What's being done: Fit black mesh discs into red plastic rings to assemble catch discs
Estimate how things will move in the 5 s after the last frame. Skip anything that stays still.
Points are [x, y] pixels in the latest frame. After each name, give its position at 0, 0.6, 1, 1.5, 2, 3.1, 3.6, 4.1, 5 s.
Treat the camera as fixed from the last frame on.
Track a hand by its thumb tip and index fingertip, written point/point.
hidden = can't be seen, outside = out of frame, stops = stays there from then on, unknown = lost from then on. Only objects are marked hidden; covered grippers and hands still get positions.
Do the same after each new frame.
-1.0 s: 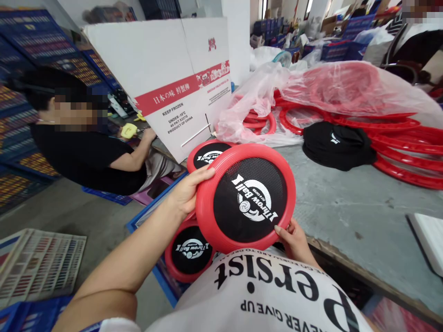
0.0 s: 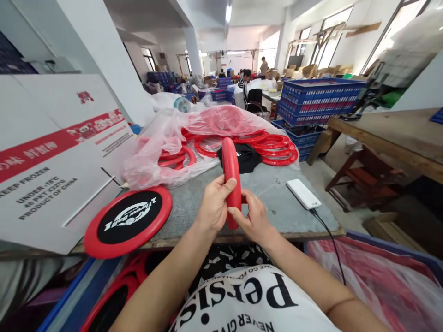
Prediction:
red ring with black mesh disc: [231, 182] [224, 188] [214, 197] [199, 180] [202, 183] [204, 183] [211, 178] [227, 182] [196, 192]
red plastic cover ring: [234, 182] [228, 185] [216, 197] [203, 178] [205, 181] [206, 181] [213, 176] [229, 180] [220, 160]
left hand: [240, 178]/[238, 177] [235, 180]/[230, 181] [208, 182]/[210, 182] [222, 207]/[211, 192] [223, 222]/[220, 209] [202, 181]/[202, 175] [224, 197]/[219, 189] [236, 205]/[235, 198] [181, 195]/[189, 203]
right hand: [230, 208]/[233, 195] [248, 207]/[242, 200] [235, 235]/[231, 226] [205, 192]/[208, 188] [212, 191]/[213, 190] [229, 220]/[224, 208] [211, 191]/[217, 192] [235, 198]/[233, 197] [217, 169]/[222, 172]

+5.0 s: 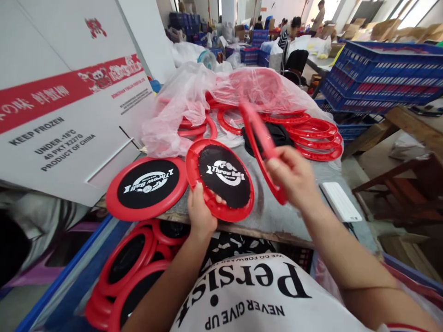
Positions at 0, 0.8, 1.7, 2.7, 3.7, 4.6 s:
red ring with black mesh disc: [220, 180] [225, 187] [232, 188] stops
red plastic cover ring: [263, 150] [287, 187] [283, 171] stops
left hand: [204, 182]/[210, 190] [206, 199]/[209, 201] [222, 209]/[224, 211] [222, 212]/[223, 214] [221, 212]/[223, 217] [229, 212]/[230, 213]
right hand: [259, 164]/[260, 166] [269, 205]/[275, 200] [275, 196]/[276, 184] [230, 213]/[228, 216] [231, 215]/[228, 218] [239, 214]/[238, 216]

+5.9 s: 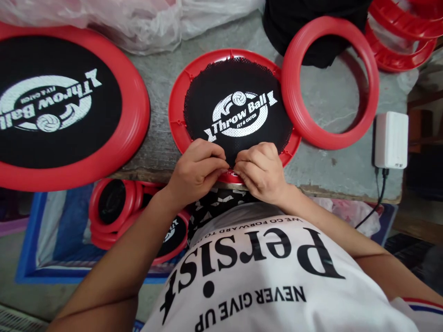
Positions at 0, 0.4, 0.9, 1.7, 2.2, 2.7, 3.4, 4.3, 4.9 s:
red ring with black mesh disc: [235, 114] [233, 113] [238, 114] [240, 116] [238, 114] [238, 113] [243, 114] [247, 126] [247, 126]
red plastic cover ring: [330, 83] [330, 83] [330, 83] [330, 83] [330, 83] [330, 83] [330, 83] [365, 47] [280, 95]
left hand: [225, 166]/[229, 170] [224, 166]/[228, 173] [225, 170]/[229, 170] [240, 168]/[241, 173] [239, 168]/[240, 173] [237, 168]/[239, 173] [243, 178]/[242, 175] unknown
right hand: [238, 168]/[234, 171] [240, 171]/[233, 174] [250, 172]/[241, 168] [251, 170]/[247, 173] [253, 171]/[246, 173] [254, 173]/[243, 174] [268, 176]/[262, 174] [324, 142]/[331, 127] [283, 168]/[278, 155]

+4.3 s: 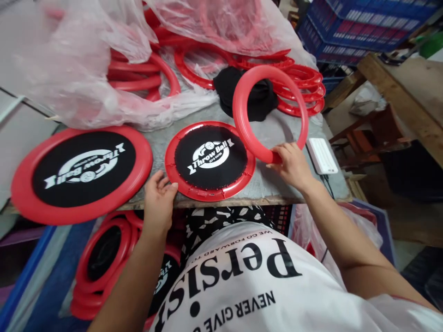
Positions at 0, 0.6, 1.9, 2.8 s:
red ring with black mesh disc: [210, 160] [210, 160] [217, 163] [242, 255]
red plastic cover ring: [270, 114] [231, 142] [217, 156] [239, 234]
right hand: [268, 163]/[269, 154] [242, 183]/[237, 175] [254, 196]/[243, 177] [289, 237]/[279, 219]

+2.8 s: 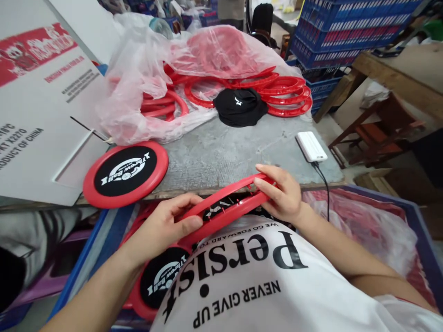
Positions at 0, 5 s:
red ring with black mesh disc: [223, 212] [230, 220]
red plastic cover ring: [220, 197] [229, 192]
left hand: [207, 216]/[208, 212] [190, 246]/[213, 210]
right hand: [258, 197]/[248, 183] [263, 217]/[263, 211]

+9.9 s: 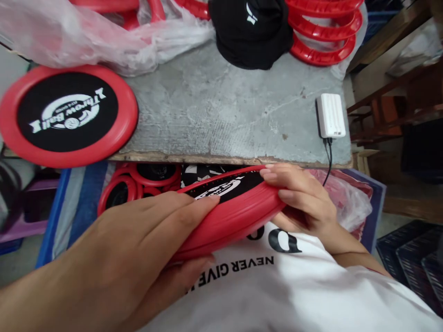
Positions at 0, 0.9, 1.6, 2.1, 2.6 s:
red ring with black mesh disc: [221, 214] [218, 180] [218, 168] [225, 165] [216, 166]
red plastic cover ring: [219, 203] [218, 169] [217, 157] [225, 155] [215, 152]
left hand: [194, 255]/[213, 202] [214, 192]/[217, 164] [215, 164]/[202, 162] [218, 169]/[214, 155] [200, 154]/[185, 150]
right hand: [261, 206]/[265, 195] [246, 172]/[258, 163] [263, 150]/[251, 143] [268, 157]/[267, 150] [277, 149]/[261, 148]

